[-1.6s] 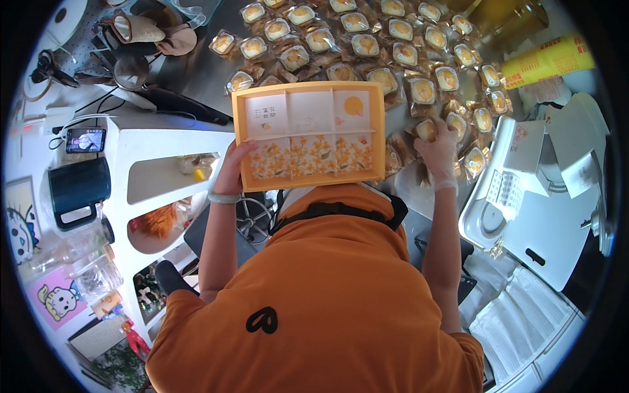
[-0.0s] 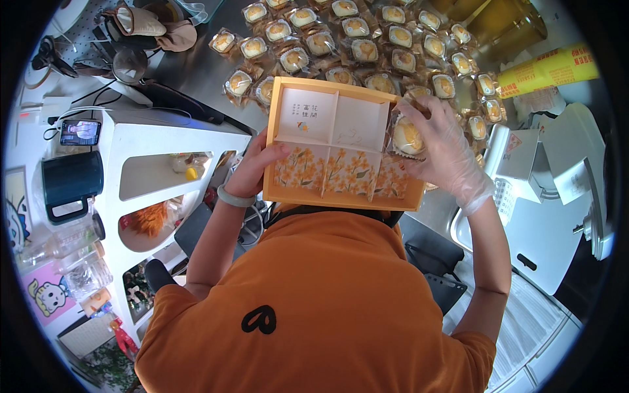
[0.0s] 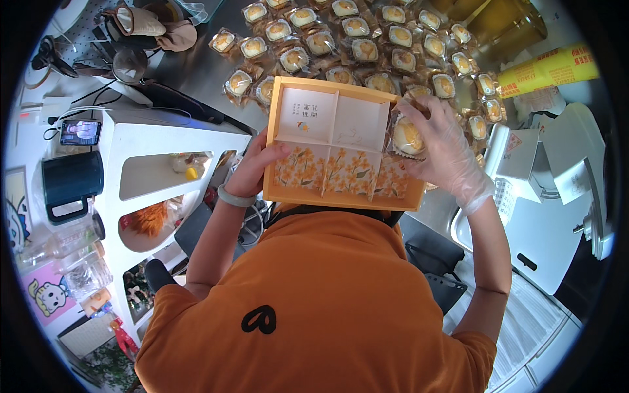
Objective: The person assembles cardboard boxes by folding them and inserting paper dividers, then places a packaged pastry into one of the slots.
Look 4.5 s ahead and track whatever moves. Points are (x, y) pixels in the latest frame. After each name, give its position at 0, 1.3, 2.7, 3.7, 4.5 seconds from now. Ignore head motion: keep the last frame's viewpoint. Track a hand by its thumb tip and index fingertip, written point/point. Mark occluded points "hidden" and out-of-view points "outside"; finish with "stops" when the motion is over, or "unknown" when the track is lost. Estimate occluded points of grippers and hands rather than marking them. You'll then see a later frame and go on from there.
orange cardboard box with dividers: (346, 144) (283, 160) (255, 153) (244, 125) (271, 136)
wrapped yellow pastry: (408, 137) (323, 134) (340, 162) (309, 106) (301, 117)
left hand: (287, 146)/(293, 127) (217, 167)/(225, 157) (203, 147)/(212, 134) (206, 115)/(213, 114) (241, 117)/(233, 110)
right hand: (411, 159)/(405, 104) (324, 158)/(314, 102) (351, 158)/(338, 145) (321, 99)/(309, 97) (293, 126)/(321, 93)

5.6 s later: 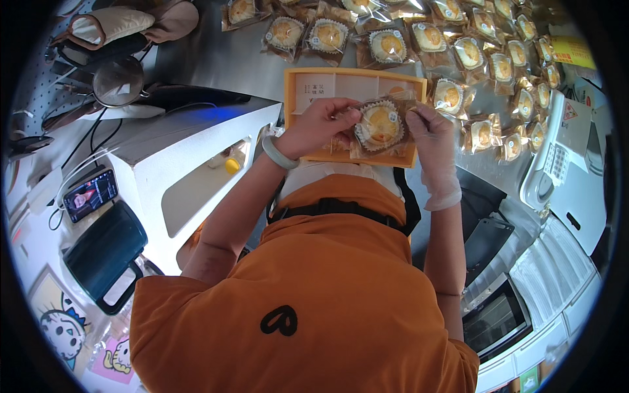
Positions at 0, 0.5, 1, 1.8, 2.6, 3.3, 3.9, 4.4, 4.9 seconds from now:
wrapped yellow pastry: (379, 125) (377, 119) (375, 122) (369, 111) (366, 121) (367, 162) (366, 161) (364, 166) (366, 166)
left hand: (359, 113)/(365, 110) (350, 95)/(365, 98) (348, 96)/(364, 100) (332, 82)/(353, 94) (334, 90)/(356, 97) (369, 118)/(377, 131) (371, 115)/(368, 130) (371, 120)/(373, 127) (351, 194)/(378, 143)
right hand: (408, 116)/(406, 108) (411, 115)/(417, 99) (402, 124)/(399, 107) (406, 126)/(409, 105) (415, 119)/(414, 105) (398, 125)/(407, 95) (401, 138)/(401, 127) (395, 148)/(381, 137) (395, 151)/(386, 144)

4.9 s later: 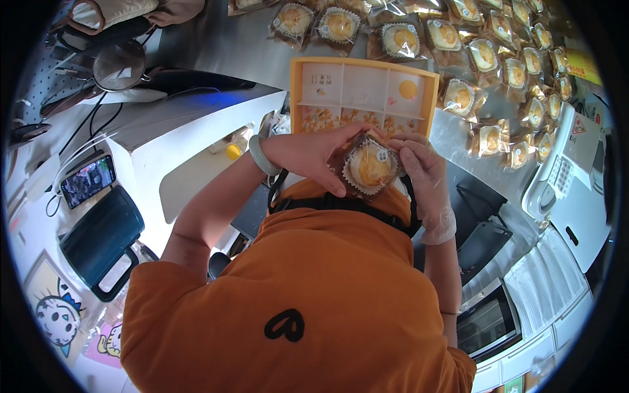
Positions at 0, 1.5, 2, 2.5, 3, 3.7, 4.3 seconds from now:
wrapped yellow pastry: (371, 163) (406, 107) (402, 100) stops
left hand: (353, 191)/(384, 140) (377, 98)/(422, 88) (387, 81)/(422, 86) (394, 75)/(425, 84) (406, 79)/(429, 83) (404, 73)/(426, 82) (402, 75)/(417, 78)
right hand: (401, 150)/(392, 142) (392, 120)/(445, 85) (387, 119)/(443, 93) (394, 113)/(449, 91) (393, 107)/(451, 88) (392, 114)/(446, 93) (423, 122)/(436, 93)

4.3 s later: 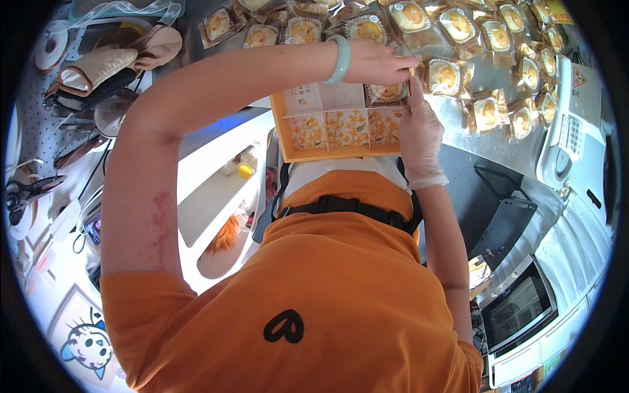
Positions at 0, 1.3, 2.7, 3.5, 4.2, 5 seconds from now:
left hand: (378, 68)/(394, 67) (384, 106)/(387, 65) (389, 107)/(388, 64) (282, 116)/(257, 100) (298, 122)/(283, 102) (299, 127)/(280, 104)
right hand: (409, 111)/(414, 78) (407, 83)/(418, 79) (418, 97)/(428, 79) (446, 89)/(476, 70) (364, 47)/(383, 14) (314, 6)/outside

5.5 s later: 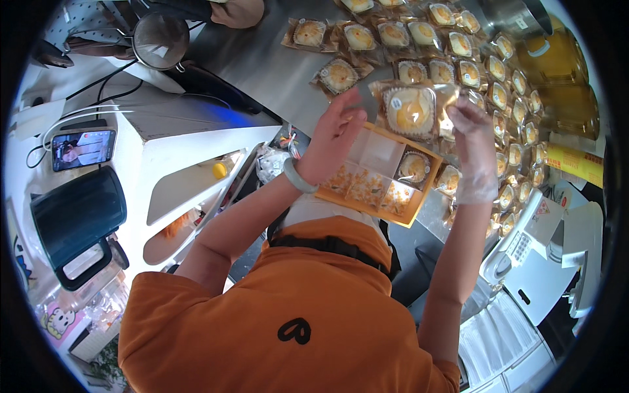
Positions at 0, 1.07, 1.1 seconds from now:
wrapped yellow pastry: (410, 110) (405, 170) (405, 170)
left hand: (362, 117)/(362, 98) (381, 144)/(372, 159) (382, 145)/(372, 159)
right hand: (448, 110)/(448, 100) (422, 185)/(436, 162) (421, 187)/(436, 164)

